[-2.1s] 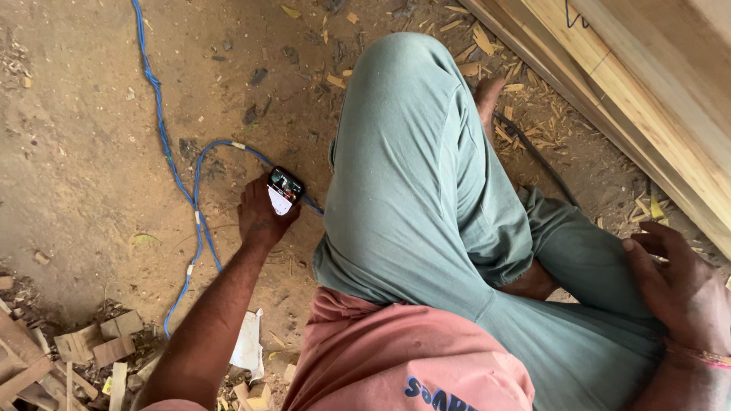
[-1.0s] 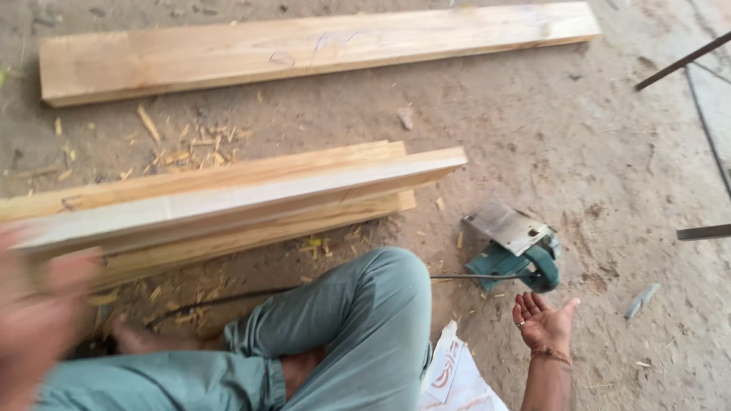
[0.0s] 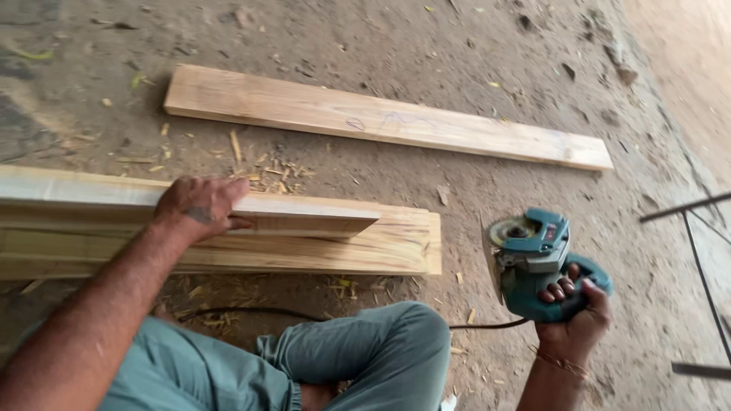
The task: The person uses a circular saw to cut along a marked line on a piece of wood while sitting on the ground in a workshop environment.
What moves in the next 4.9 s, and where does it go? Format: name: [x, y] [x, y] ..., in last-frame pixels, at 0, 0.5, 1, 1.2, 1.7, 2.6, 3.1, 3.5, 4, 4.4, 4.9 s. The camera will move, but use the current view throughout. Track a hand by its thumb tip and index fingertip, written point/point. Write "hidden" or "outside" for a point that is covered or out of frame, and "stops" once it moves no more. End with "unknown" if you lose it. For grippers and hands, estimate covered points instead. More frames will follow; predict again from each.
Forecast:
teal circular saw: [541, 267] [409, 237] [412, 234] [411, 230] [412, 231] [410, 234] [411, 243] [408, 241] [400, 236] [397, 236] [402, 242]
long wooden plank with pale edge: [160, 210] [126, 225] [138, 228] [136, 228] [138, 226] [133, 223] [129, 223] [124, 220] [126, 224] [121, 222] [124, 217]
left hand: [245, 220]/[239, 191] [219, 234]/[208, 224] [227, 225]/[216, 223] [239, 239]/[216, 222] [225, 228]/[219, 220] [245, 251]/[218, 222] [232, 227]/[218, 221] [237, 231]/[220, 224] [246, 238]/[223, 225] [251, 245]/[223, 222] [245, 229]/[226, 218]
right hand: [590, 285]/[577, 272] [447, 236]/[438, 231] [440, 237]/[437, 221] [437, 237]/[435, 218] [435, 244]/[434, 227] [434, 251]/[435, 237] [432, 255]/[435, 240] [429, 259]/[433, 241] [422, 257]/[426, 241] stops

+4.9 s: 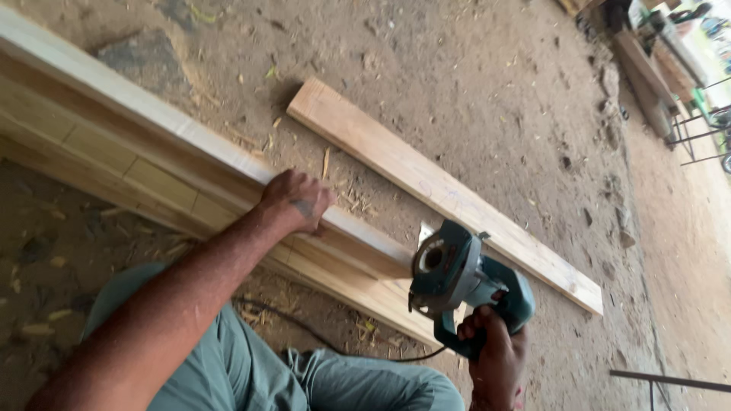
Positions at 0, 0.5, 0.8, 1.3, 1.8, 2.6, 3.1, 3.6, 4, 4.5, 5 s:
teal circular saw: [463, 287] [458, 274] [458, 272] [455, 282] [459, 277] [453, 273] [452, 279] [455, 276] [454, 273] [447, 265] [443, 271]
long wooden plank with pale edge: [203, 162] [197, 159] [195, 158] [188, 167] [191, 155] [189, 154] [187, 156] [197, 151] [204, 152] [197, 152] [193, 157]
left hand: [317, 219]/[303, 202] [319, 225]/[307, 201] [320, 216]/[309, 201] [315, 231]/[308, 206] [318, 237]/[308, 206] [320, 239]/[311, 204] [321, 233]/[309, 202] [323, 227]/[315, 197] stops
right hand: [487, 305]/[492, 291] [484, 300]/[488, 286] [483, 302]/[489, 287] [481, 304]/[486, 288] [481, 304]/[488, 287] [478, 300]/[483, 283] [478, 299]/[483, 282] [478, 296]/[482, 279] [477, 298]/[483, 279] [474, 293]/[481, 275] [469, 290]/[476, 272]

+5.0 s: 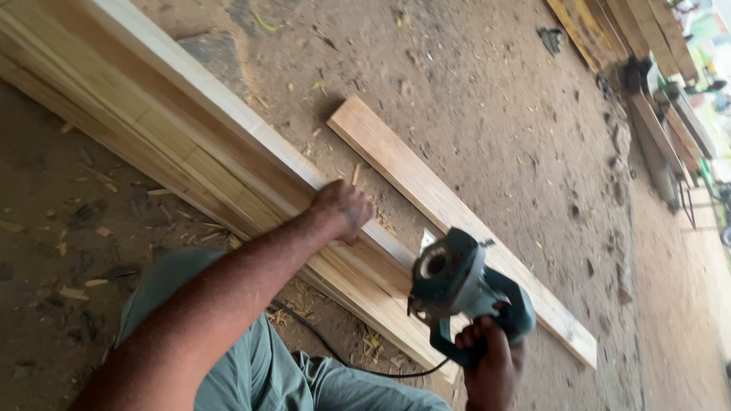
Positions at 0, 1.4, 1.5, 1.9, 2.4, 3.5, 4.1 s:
teal circular saw: [465, 293] [459, 293] [461, 290] [462, 276] [458, 281] [456, 272] [452, 274]
left hand: [356, 233]/[347, 208] [320, 204]/[316, 180] [320, 211]/[319, 181] [324, 216]/[323, 179] [325, 213]/[320, 175] [322, 210]/[319, 178] [327, 214]/[320, 179]
right hand: [489, 316]/[497, 299] [481, 314]/[489, 297] [483, 311]/[489, 297] [484, 308]/[492, 293] [481, 303]/[489, 285] [478, 295]/[484, 279] [476, 295]/[483, 277]

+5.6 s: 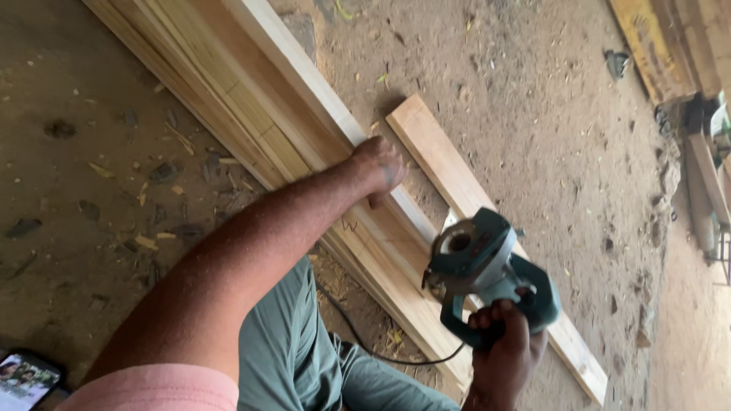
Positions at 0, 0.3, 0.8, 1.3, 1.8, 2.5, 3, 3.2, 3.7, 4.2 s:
teal circular saw: [484, 275] [483, 278] [480, 266] [475, 278] [478, 249] [475, 265] [473, 270] [474, 261] stops
long wooden plank with pale edge: [319, 131] [319, 129] [316, 125] [314, 120] [313, 108] [313, 123] [309, 118] [315, 121] [313, 113] [322, 113]
right hand: [503, 303]/[512, 287] [504, 302]/[513, 286] [500, 302]/[509, 286] [498, 299]/[509, 282] [496, 288]/[497, 287] [496, 298]/[504, 291] [497, 292]/[504, 283] [498, 299]/[504, 291] [495, 292]/[502, 283] [493, 290]/[503, 279]

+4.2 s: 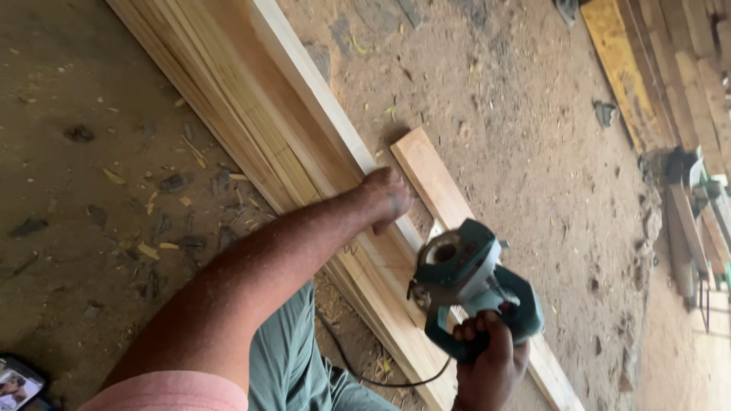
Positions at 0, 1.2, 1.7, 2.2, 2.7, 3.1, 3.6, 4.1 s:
teal circular saw: [471, 287] [471, 279] [464, 272] [465, 280] [458, 265] stops
long wooden plank with pale edge: [329, 139] [329, 137] [317, 134] [318, 134] [312, 133] [310, 131] [313, 128] [323, 128]
left hand: [370, 238]/[379, 206] [350, 206]/[353, 178] [350, 204]/[353, 179] [347, 205]/[353, 176] [346, 208]/[355, 184] stops
right hand: [489, 313]/[498, 303] [491, 311]/[496, 300] [487, 301]/[494, 290] [485, 301]/[494, 289] [481, 298]/[489, 285] [479, 294]/[487, 281] [480, 290]/[485, 279] [479, 287]/[488, 275]

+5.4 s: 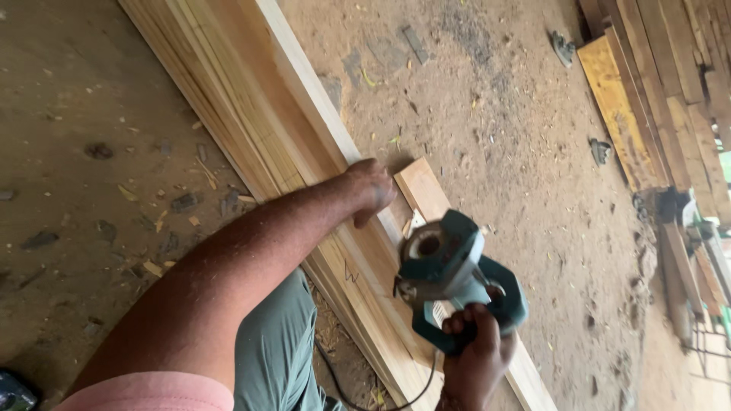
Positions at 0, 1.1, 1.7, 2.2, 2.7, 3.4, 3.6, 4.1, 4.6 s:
teal circular saw: [456, 280] outside [505, 407] [503, 399] [504, 403] [502, 404] [499, 394] [500, 402] [500, 388]
long wooden plank with pale edge: [322, 139] [332, 217] [327, 204] [324, 202] [321, 197] [318, 196] [316, 193] [319, 193] [319, 187]
left hand: [356, 227]/[362, 203] [385, 306]/[383, 273] [393, 286]/[390, 277] [392, 294]/[388, 275] [394, 290]/[389, 277] [394, 294]/[392, 280] stops
right hand: [479, 313]/[488, 294] outside outside outside outside outside outside outside outside

